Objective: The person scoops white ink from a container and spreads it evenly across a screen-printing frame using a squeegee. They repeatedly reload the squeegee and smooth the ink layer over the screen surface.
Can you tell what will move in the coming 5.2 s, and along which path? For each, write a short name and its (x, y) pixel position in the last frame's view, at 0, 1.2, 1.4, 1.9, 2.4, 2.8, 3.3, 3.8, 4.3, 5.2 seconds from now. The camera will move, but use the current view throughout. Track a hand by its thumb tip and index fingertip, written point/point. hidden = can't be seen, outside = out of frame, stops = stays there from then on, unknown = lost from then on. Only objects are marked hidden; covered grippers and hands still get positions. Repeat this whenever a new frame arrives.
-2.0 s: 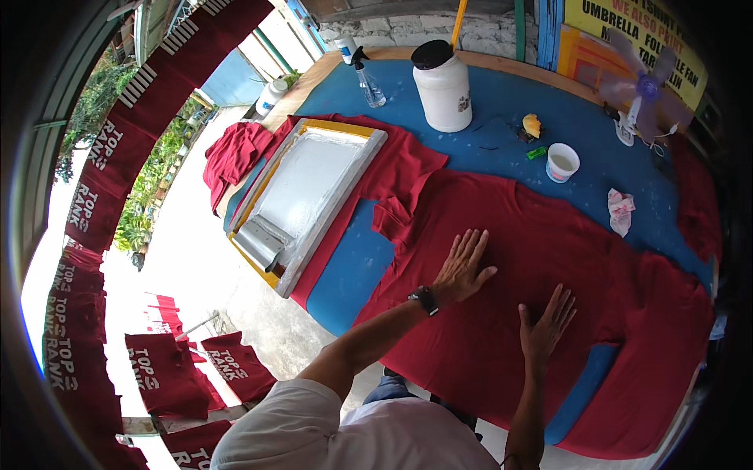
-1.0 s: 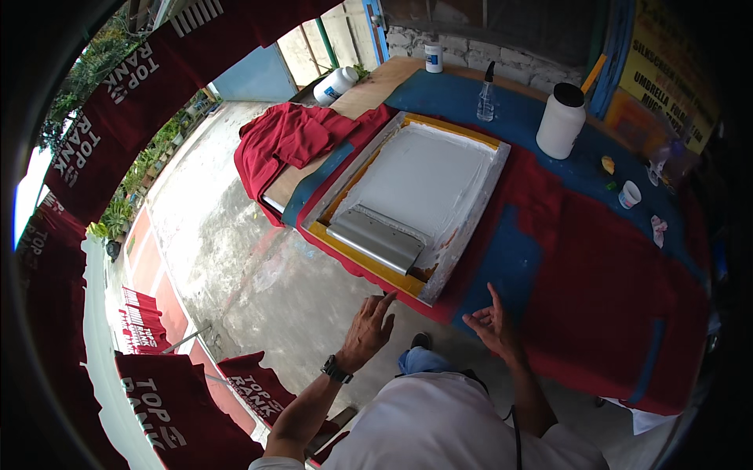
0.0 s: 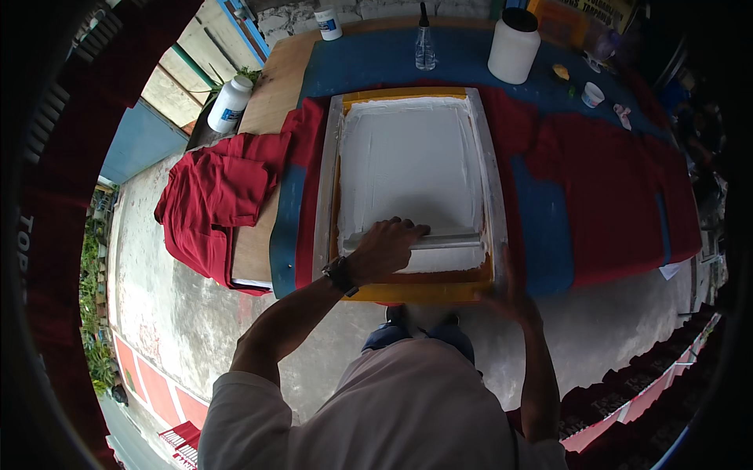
metal squeegee: (414, 242) (409, 170) (407, 130) (392, 109) (398, 208) (405, 216) (417, 105) (420, 122) (415, 239) (408, 268)
left hand: (401, 243)/(424, 228) (400, 180)/(417, 162) (399, 136)/(416, 124) (379, 117)/(398, 105) (389, 222)/(403, 197) (387, 232)/(406, 209) (406, 111)/(423, 102) (410, 127)/(430, 119) (405, 251)/(430, 237) (395, 278)/(415, 255)
right hand: (475, 297)/(507, 245) (471, 307)/(501, 258) (471, 307)/(502, 262) (472, 307)/(506, 259) (473, 303)/(503, 256) (472, 302)/(502, 256) (471, 305)/(505, 260) (472, 304)/(503, 262) (472, 302)/(503, 257) (473, 298)/(503, 250)

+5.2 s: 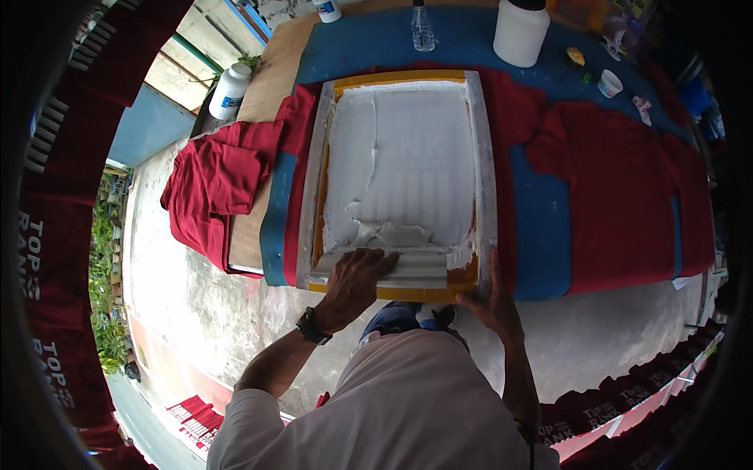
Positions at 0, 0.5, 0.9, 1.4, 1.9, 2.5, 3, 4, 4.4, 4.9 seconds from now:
metal squeegee: (384, 267) (390, 186) (392, 114) (394, 101) (394, 198) (390, 249) (396, 282) (398, 112) (400, 109) (395, 259)
left hand: (373, 274)/(396, 252) (387, 195)/(404, 175) (384, 121)/(405, 108) (385, 103)/(406, 91) (387, 208)/(408, 187) (380, 255)/(404, 231) (384, 282)/(407, 261) (389, 119)/(408, 108) (393, 116)/(410, 104) (382, 272)/(405, 244)

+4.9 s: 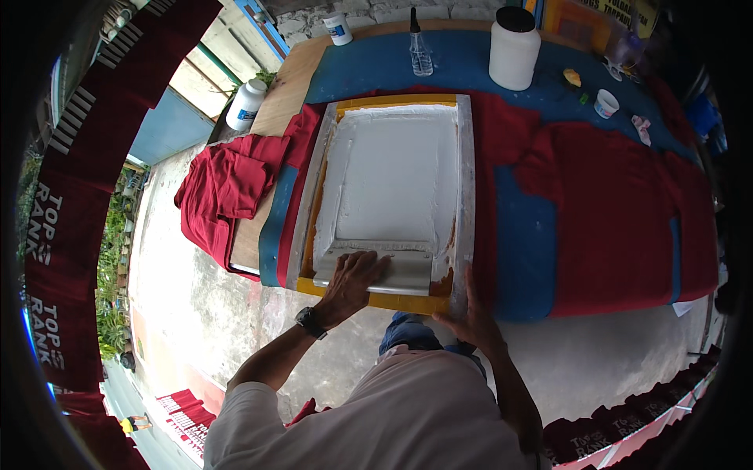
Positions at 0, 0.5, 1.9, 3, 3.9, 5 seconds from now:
large white ink jar: (514, 54) (514, 54) (514, 54) (512, 52) (553, 124) (539, 227)
black jar lid: (515, 19) (515, 19) (462, 39) (467, 79) stops
left hand: (365, 281)/(386, 255) (360, 293)/(381, 262) (459, 26)/(452, 32) (476, 26)/(487, 39) (495, 96)/(519, 107) (475, 199)/(465, 176)
right hand: (433, 317)/(470, 265) (516, 327)/(537, 292) (598, 253)/(611, 248) (519, 65)/(543, 43) (559, 169)/(573, 122) (517, 248)/(554, 183)

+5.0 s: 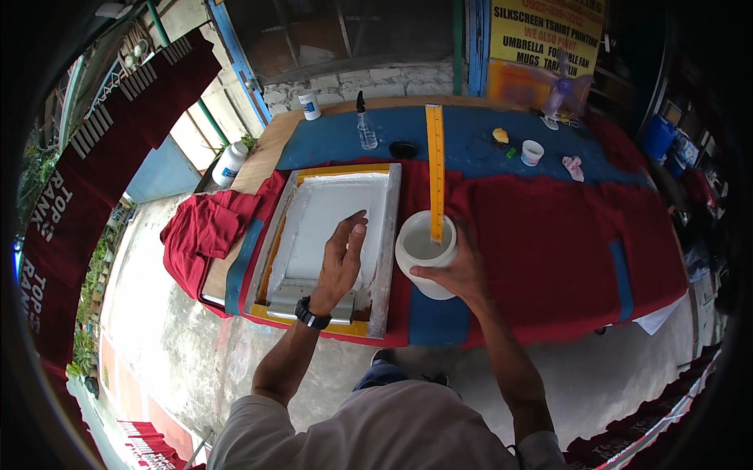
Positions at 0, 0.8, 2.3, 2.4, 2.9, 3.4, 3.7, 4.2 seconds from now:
large white ink jar: (429, 254) (410, 264) (405, 263) (405, 261) (409, 258) (411, 249) (417, 249) (421, 247)
yellow ruler: (435, 174) (379, 182) (360, 240) (361, 242) (347, 226) (328, 217) (308, 212) (294, 211)
left hand: (362, 229)/(368, 219) (371, 222)/(365, 221) (343, 228)/(340, 225) (347, 229)/(343, 227) (331, 214)/(323, 219) (285, 199)/(282, 205) (246, 195)/(246, 203) (264, 213)/(266, 213)
right hand: (413, 272)/(442, 218) (389, 285)/(426, 230) (375, 287)/(406, 233) (375, 286)/(407, 233) (381, 283)/(415, 230) (388, 272)/(423, 222) (398, 266)/(436, 219) (405, 263)/(440, 218)

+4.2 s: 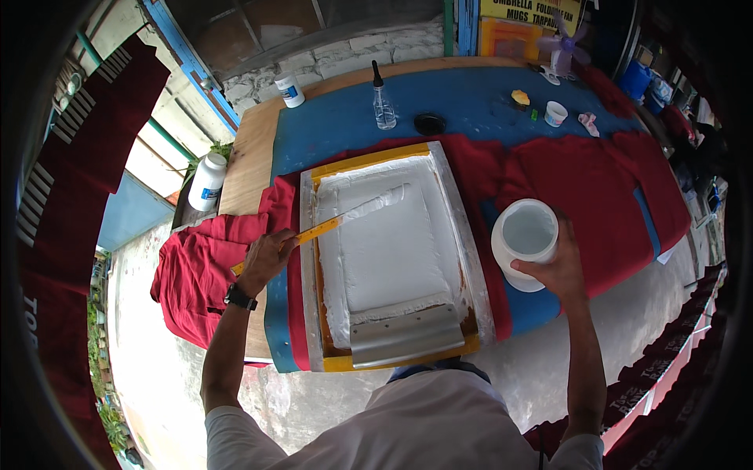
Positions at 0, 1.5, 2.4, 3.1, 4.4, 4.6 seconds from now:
large white ink jar: (525, 242) (519, 241) (508, 244) (545, 248) (560, 246) (554, 244)
yellow ruler: (327, 226) (306, 228) (385, 233) (500, 162) (559, 196) (585, 221)
left hand: (294, 240)/(294, 238) (273, 251)/(271, 253) (311, 241)/(300, 240) (528, 219)/(525, 222) (588, 213)/(569, 199) (610, 218)/(594, 213)
right hand: (515, 264)/(546, 209) (512, 264)/(541, 206) (493, 275)/(524, 210) (518, 265)/(562, 210) (559, 275)/(560, 215) (556, 271)/(559, 213)

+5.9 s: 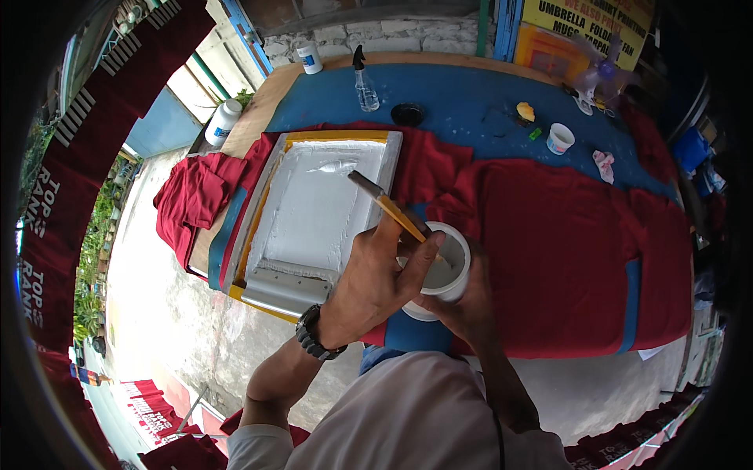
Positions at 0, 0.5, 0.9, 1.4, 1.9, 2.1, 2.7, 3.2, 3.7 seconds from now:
large white ink jar: (438, 269) (423, 270) (421, 267) (431, 265) (420, 272) (413, 268) (421, 263) (422, 263) (412, 264)
yellow ruler: (397, 213) (284, 309) (303, 336) (320, 252) (317, 226) (268, 311) (289, 319) (362, 204) (276, 320)
left hand: (437, 243)/(421, 231) (351, 303)/(339, 291) (289, 368)/(261, 336) (408, 264)/(386, 244) (391, 252)/(379, 244) (337, 307)/(323, 294) (316, 337)/(274, 309) (408, 235)/(395, 223) (268, 340)/(245, 311)
right hand: (412, 303)/(456, 237) (425, 299)/(436, 219) (413, 290)/(437, 225) (414, 288)/(445, 228) (416, 307)/(443, 212) (419, 303)/(443, 197) (410, 290)/(474, 211) (405, 299)/(462, 209) (417, 300)/(455, 196)

